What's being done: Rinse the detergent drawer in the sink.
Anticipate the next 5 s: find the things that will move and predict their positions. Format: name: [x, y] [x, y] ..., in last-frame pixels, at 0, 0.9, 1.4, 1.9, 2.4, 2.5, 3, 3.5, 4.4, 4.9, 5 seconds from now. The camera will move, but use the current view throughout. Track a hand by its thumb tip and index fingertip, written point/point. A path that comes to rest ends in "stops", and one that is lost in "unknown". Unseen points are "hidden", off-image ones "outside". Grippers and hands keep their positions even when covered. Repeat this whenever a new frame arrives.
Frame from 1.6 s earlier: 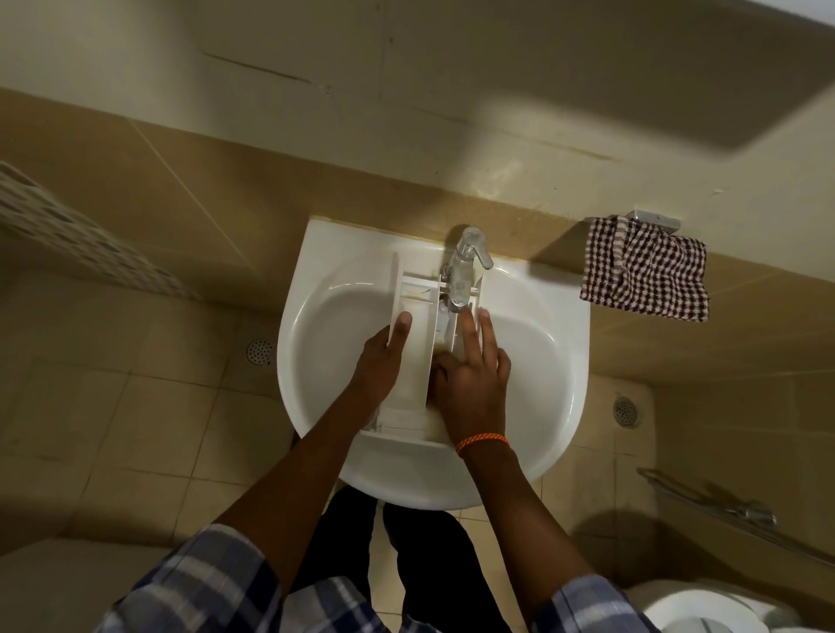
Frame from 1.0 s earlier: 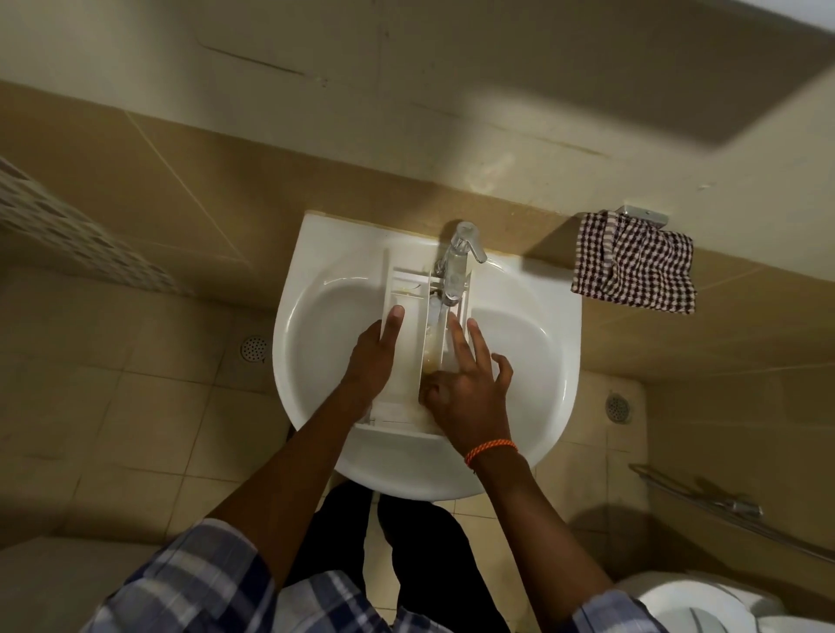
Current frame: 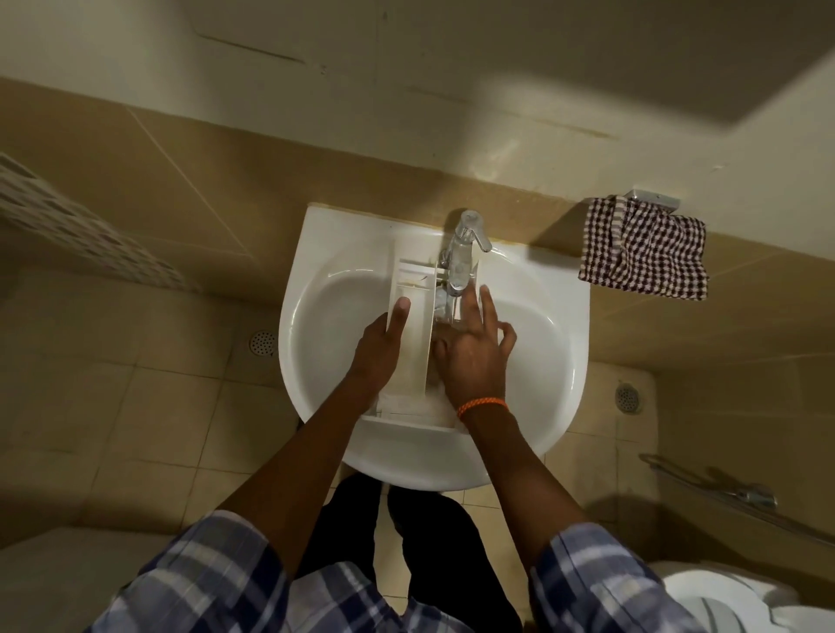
white plastic detergent drawer: [428, 339] [424, 349] [446, 358] [466, 361] [447, 360] [433, 354] [423, 344] [428, 336] [442, 330] [457, 311] [456, 311]
left hand: [403, 299]/[407, 312] [397, 305]/[409, 324] [426, 352]/[416, 346] [432, 373]/[456, 383] [410, 364]/[427, 372] [393, 358]/[408, 364] [380, 340]/[378, 342] [388, 334]/[369, 321] [408, 302]/[414, 330] [418, 288]/[422, 311] [412, 290]/[418, 311]
right hand: [438, 335]/[432, 326] [445, 358]/[429, 345] [468, 351]/[437, 338] [469, 347]/[452, 352] [466, 348]/[448, 356] [473, 349]/[452, 347] [468, 334]/[453, 322] [472, 309]/[444, 312] [493, 288]/[470, 296] [508, 265]/[479, 281] [506, 271]/[478, 284]

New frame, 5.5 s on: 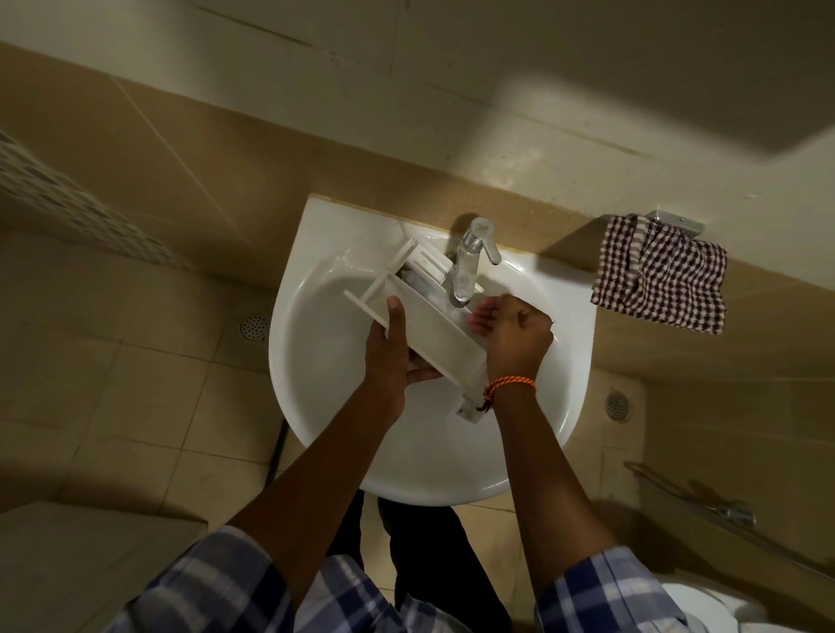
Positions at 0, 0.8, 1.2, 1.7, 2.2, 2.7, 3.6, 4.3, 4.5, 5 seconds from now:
white plastic detergent drawer: [446, 324] [447, 328] [444, 321] [448, 314] [442, 317] [438, 345] [395, 343] [395, 348] [387, 350] [387, 360]
left hand: [395, 297]/[405, 307] [395, 308]/[404, 311] [388, 301]/[396, 305] [394, 289]/[403, 294] [388, 300]/[400, 307] [383, 336]/[391, 337] [390, 353]/[348, 332] [440, 391]/[373, 345] [431, 384]/[355, 346] [432, 382]/[361, 357]
right hand: [504, 307]/[479, 310] [426, 339]/[426, 298] [433, 333]/[434, 302] [440, 329]/[436, 287] [433, 340]/[429, 297] [421, 343]/[429, 309] [477, 342]/[467, 315] [416, 366]/[430, 323] [436, 413]/[425, 372] [439, 365]/[425, 330]

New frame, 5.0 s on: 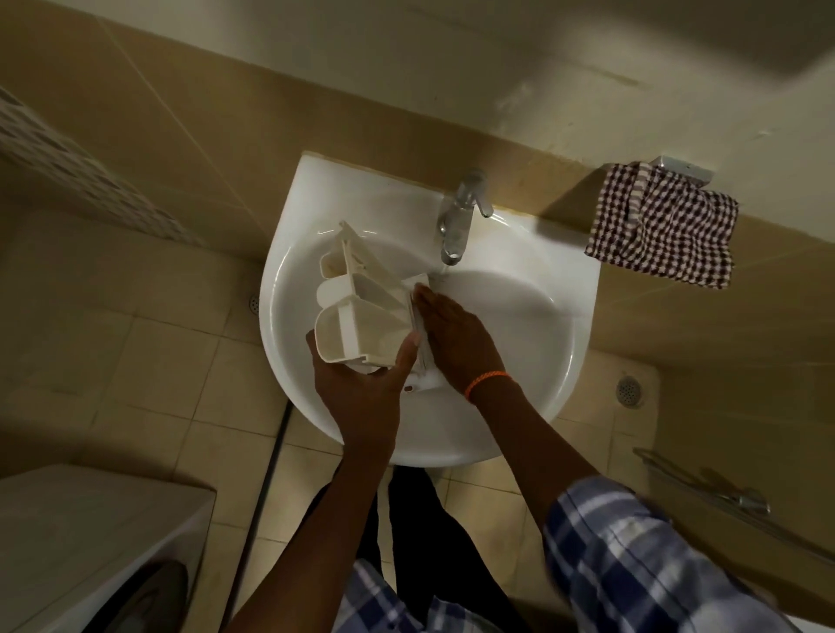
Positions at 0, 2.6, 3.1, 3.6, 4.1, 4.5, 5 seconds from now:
white plastic detergent drawer: [370, 311] [403, 366] [442, 322] [447, 320] [453, 314] stops
left hand: [417, 335]/[344, 306] [372, 327]/[384, 317] [347, 273]/[374, 287] [406, 267]/[386, 269] [405, 256]/[386, 266] [397, 254]/[386, 283] [396, 253]/[386, 284]
right hand: [433, 329]/[419, 293] [453, 299]/[451, 314] [546, 312]/[535, 324] [529, 312]/[556, 287] [480, 262]/[459, 264] [455, 263]/[429, 261] [412, 312]/[445, 279]

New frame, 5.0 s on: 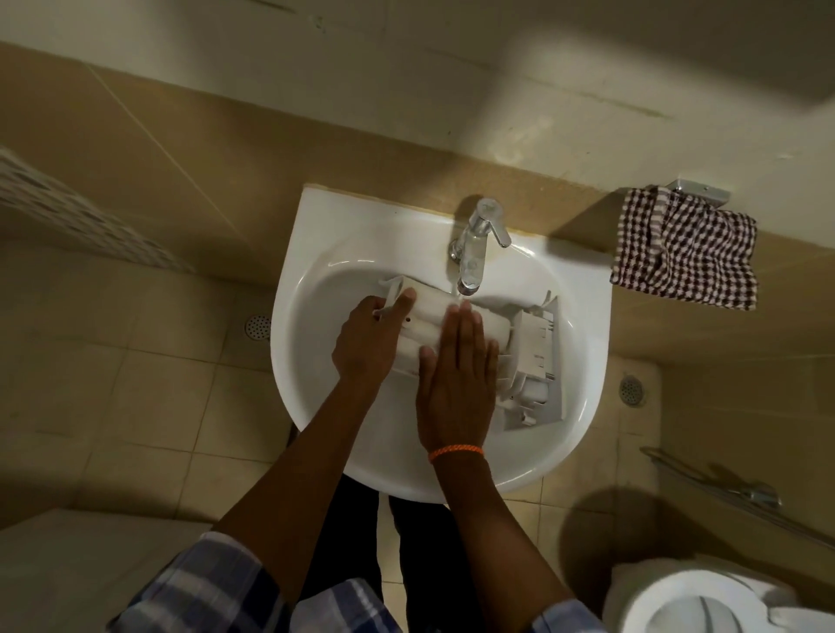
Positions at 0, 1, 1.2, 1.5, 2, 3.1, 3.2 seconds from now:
white plastic detergent drawer: [470, 343] [407, 346] [414, 333] [410, 323] [386, 350] [418, 352] [420, 349]
left hand: [410, 287]/[399, 316] [386, 296]/[339, 297] [340, 271]/[365, 284] [435, 386]/[393, 333] [418, 380]/[384, 354] [486, 367]/[440, 351] [496, 364]/[439, 348]
right hand: [431, 347]/[462, 310] [468, 336]/[471, 337] [484, 349]/[473, 346] [465, 349]/[453, 352] [460, 321]/[447, 321] [488, 311]/[485, 312] [488, 316]/[491, 311]

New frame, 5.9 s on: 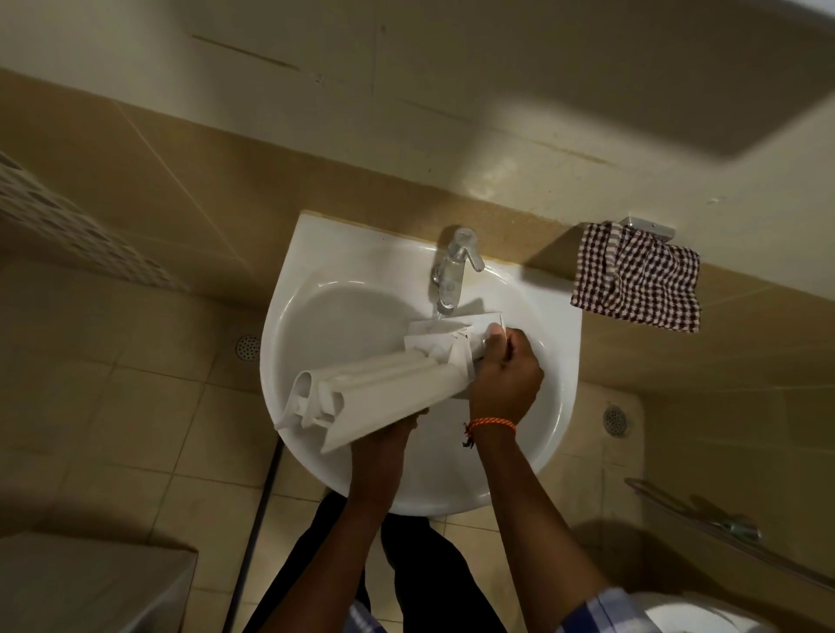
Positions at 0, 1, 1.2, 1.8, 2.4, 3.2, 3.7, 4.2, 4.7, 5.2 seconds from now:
white plastic detergent drawer: [398, 381] [386, 354] [374, 363] [372, 359] [434, 369] [417, 377] [428, 370] [439, 361] [439, 396] [433, 387]
left hand: [412, 412]/[407, 396] [403, 382]/[382, 373] [385, 389]/[379, 396] [398, 377]/[357, 342] [447, 370]/[407, 349] [426, 372]/[415, 315] unknown
right hand: [504, 327]/[488, 348] [453, 341]/[440, 344] [440, 334]/[428, 342] [443, 334]/[434, 349] [486, 376]/[480, 373] [466, 342]/[453, 329] unknown

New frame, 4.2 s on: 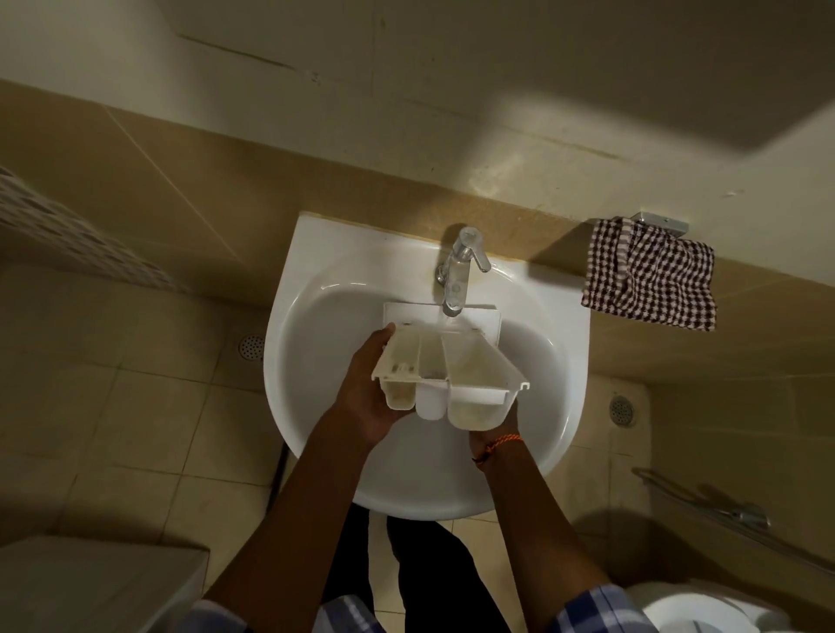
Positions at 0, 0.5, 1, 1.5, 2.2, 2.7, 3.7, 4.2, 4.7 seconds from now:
white plastic detergent drawer: [446, 365] [446, 400] [440, 390] [441, 376] [434, 370] [431, 364] [465, 324] [449, 330] [426, 371]
left hand: [402, 330]/[426, 334] [424, 332]/[409, 354] [395, 333]/[397, 339] [346, 321]/[352, 322] [360, 324]/[362, 338] [363, 313]/[361, 333] [411, 274]/[400, 295] [391, 289]/[383, 304] [361, 321]/[355, 342]
right hand: [485, 403]/[477, 413] [513, 355]/[496, 347] [467, 366]/[459, 373] [493, 401]/[486, 386] [487, 342]/[510, 347] [480, 342]/[480, 329] [505, 298]/[488, 297] [533, 325]/[515, 320] [419, 363]/[448, 326]

